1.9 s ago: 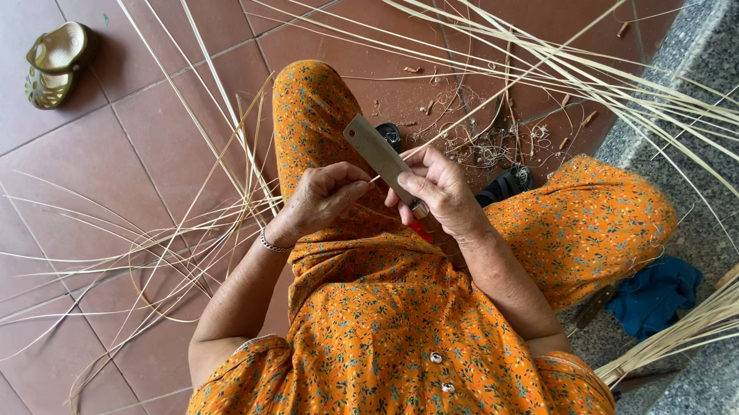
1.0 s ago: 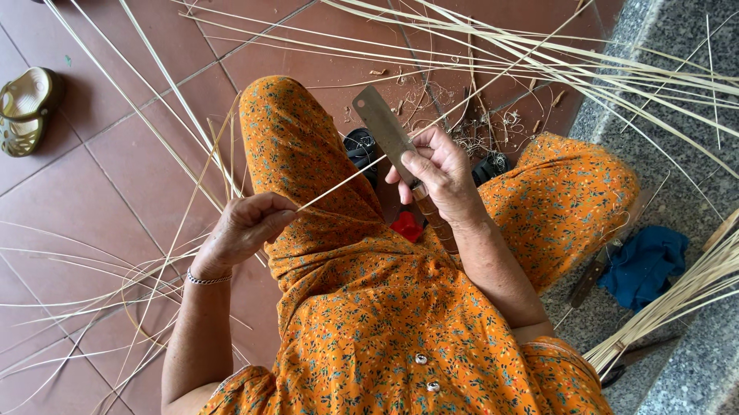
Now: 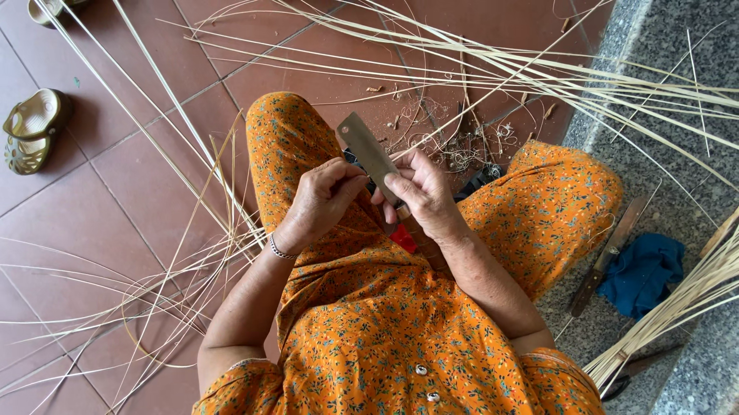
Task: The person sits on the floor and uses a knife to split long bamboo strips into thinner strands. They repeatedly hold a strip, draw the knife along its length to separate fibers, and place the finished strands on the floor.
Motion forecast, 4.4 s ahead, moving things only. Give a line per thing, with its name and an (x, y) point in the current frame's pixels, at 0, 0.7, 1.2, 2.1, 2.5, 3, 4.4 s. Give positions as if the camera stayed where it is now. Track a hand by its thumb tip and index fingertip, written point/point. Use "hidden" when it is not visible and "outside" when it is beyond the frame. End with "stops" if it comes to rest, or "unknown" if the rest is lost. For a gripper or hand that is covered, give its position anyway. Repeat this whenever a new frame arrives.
cleaver with wooden handle: (388, 184) (404, 171) (413, 169) (446, 152) (453, 150) (406, 172) (451, 155)
long thin bamboo strip: (473, 106) (469, 110) (461, 115) (423, 144) (372, 163) (385, 166) (352, 176)
left hand: (364, 181)/(361, 176) (335, 196)/(332, 192) (321, 206)/(321, 203) (263, 224)/(263, 219) (236, 222)/(239, 217) (371, 174)/(369, 169) (295, 200)/(296, 194)
right hand: (391, 175)/(387, 169) (405, 162)/(404, 156) (413, 156)/(413, 150) (446, 138)/(447, 133) (458, 134)/(460, 129) (408, 162)/(410, 157) (456, 141)/(456, 134)

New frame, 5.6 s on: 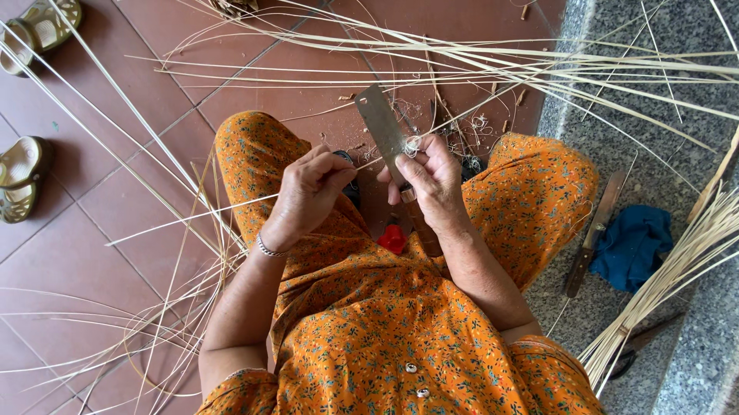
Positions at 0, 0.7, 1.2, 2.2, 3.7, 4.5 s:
cleaver with wooden handle: (398, 167) (427, 155) (407, 165) (434, 155) (458, 171) (429, 169)
long thin bamboo strip: (360, 168) (328, 178) (308, 187) (301, 192) (297, 170) (301, 189)
left hand: (351, 173)/(346, 170) (297, 197)/(294, 193) (339, 180)/(337, 164) (315, 189)/(312, 187) (326, 157)/(323, 154) (339, 175)/(336, 170)
right hand: (402, 155)/(404, 148) (432, 140)/(431, 135) (406, 153)/(409, 145) (440, 140)/(440, 135) (466, 165)/(451, 142) (434, 157)/(429, 128)

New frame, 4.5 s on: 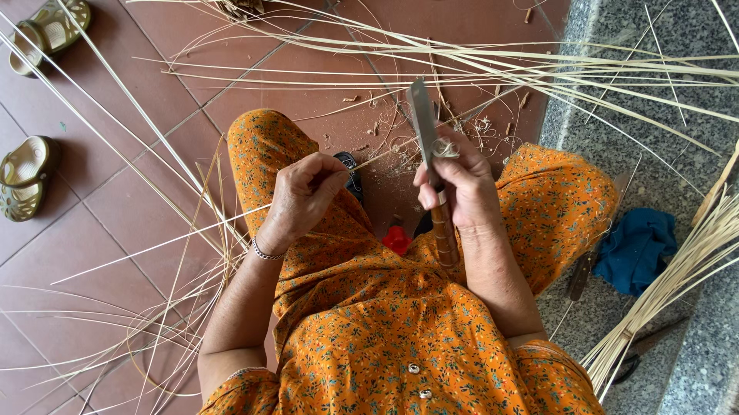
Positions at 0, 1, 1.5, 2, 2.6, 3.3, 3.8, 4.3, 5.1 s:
cleaver with wooden handle: (434, 171) (461, 157) (460, 149) (457, 141) (460, 148) (461, 169) (473, 168) (489, 161) (418, 158)
long thin bamboo strip: (306, 189) (290, 196) (203, 290) (108, 393) (166, 365) hidden hidden hidden hidden
long thin bamboo strip: hidden hidden hidden hidden hidden hidden (423, 71) (429, 58) (369, 134)
left hand: (345, 175)/(342, 170) (283, 197)/(283, 194) unknown
right hand: (440, 158)/(435, 130) (466, 140)/(464, 115) (459, 134)/(466, 101) (454, 124)/(452, 104) (452, 121)/(450, 113) (464, 144)/(458, 134) (487, 145)/(483, 128) (505, 140)/(504, 119) (417, 145)/(406, 113)

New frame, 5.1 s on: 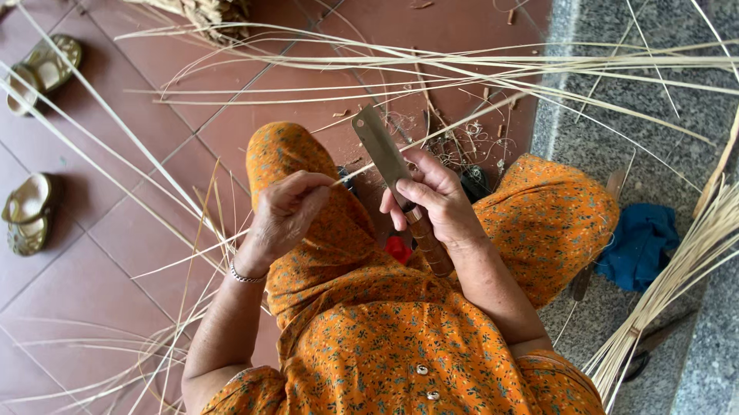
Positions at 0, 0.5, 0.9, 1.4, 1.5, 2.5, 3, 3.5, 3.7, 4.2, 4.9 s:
cleaver with wooden handle: (403, 194) (379, 203) (400, 190) (425, 185) (403, 193) (451, 183) (406, 196) (446, 175) (454, 174) (521, 163) (467, 166)
long thin bamboo strip: (352, 174) (352, 187) (341, 194) (324, 200) (348, 187) (275, 208) (322, 193) (322, 189) (304, 195) (280, 194) (281, 182)
left hand: (326, 192)/(330, 183) (344, 198)/(339, 192) (330, 206)/(326, 202) (309, 216)/(309, 203) (327, 206)/(328, 196) (280, 209)/(282, 205) (360, 182)/(359, 171) (327, 193)/(326, 189) (303, 202)/(304, 196) (277, 204)/(278, 196) (345, 199)/(345, 182)
right hand: (400, 182)/(387, 150) (376, 196)/(368, 179) (399, 181)/(392, 162) (419, 172)/(417, 156) (401, 180)/(400, 163) (448, 166)/(445, 147) (403, 178)/(400, 160) (447, 165)/(449, 147) (455, 160)/(460, 145) (536, 141)/(543, 127) (475, 154)/(473, 113)

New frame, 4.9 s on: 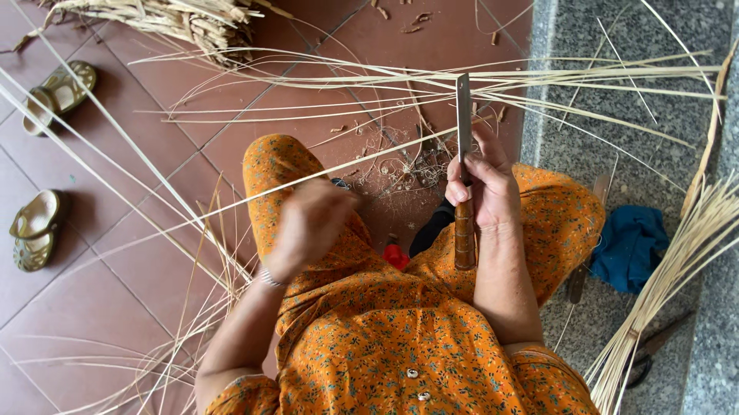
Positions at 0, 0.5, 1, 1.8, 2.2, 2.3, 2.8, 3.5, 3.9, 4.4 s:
cleaver with wooden handle: (464, 171) (454, 186) (434, 194) (330, 227) (349, 201) (352, 194) (364, 171) (346, 201) (358, 195) (362, 189)
long thin bamboo strip: (289, 184) (314, 126) (381, 89) (358, 118) (360, 126) (359, 136) (364, 133) (388, 110) (384, 124) (387, 129)
left hand: (349, 200)/(349, 185) (318, 141)/(321, 125) (351, 182)/(363, 166) (306, 233)/(308, 226) (294, 253)/(294, 249) (285, 262)/(285, 258) (266, 285)/(267, 277) (299, 236)/(299, 234) (283, 258)/(285, 255) (267, 271)/(270, 264)
right hand: (471, 159)/(469, 121) (459, 169)/(454, 129) (439, 183)/(421, 137) (328, 221)/(318, 212) (343, 190)/(335, 179) (348, 185)/(340, 172) (359, 164)/(355, 151) (347, 192)/(339, 184) (353, 186)/(347, 175) (359, 181)/(354, 170)

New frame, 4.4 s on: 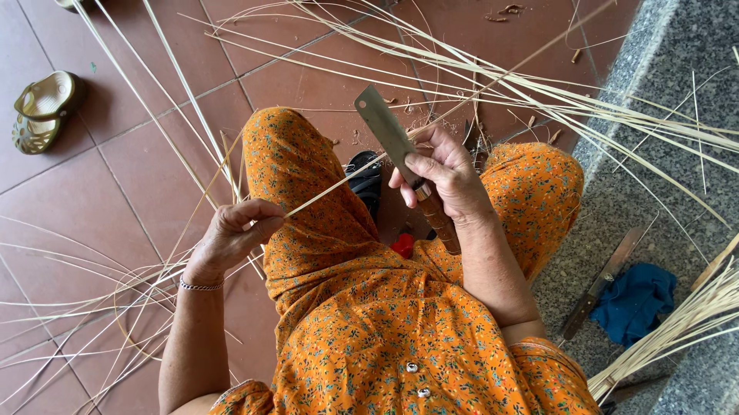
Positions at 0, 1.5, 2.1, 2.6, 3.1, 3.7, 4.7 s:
cleaver with wooden handle: (410, 167) (429, 162) (437, 158) (407, 175) (427, 167) (422, 168) (418, 174)
long thin bamboo strip: (456, 108) (471, 110) (393, 147) (414, 140) (413, 144) (406, 150) (390, 156)
left hand: (280, 222)/(285, 216) (324, 192)/(324, 190) (269, 193)/(267, 176) (374, 162)/(371, 157) (358, 175)/(357, 172) (358, 180)/(358, 177) (338, 182)/(340, 176)
right hand: (409, 158)/(407, 144) (430, 149)/(432, 133) (439, 145)/(442, 130) (408, 160)/(408, 143) (427, 153)/(430, 138) (420, 157)/(418, 142) (415, 161)/(412, 146)

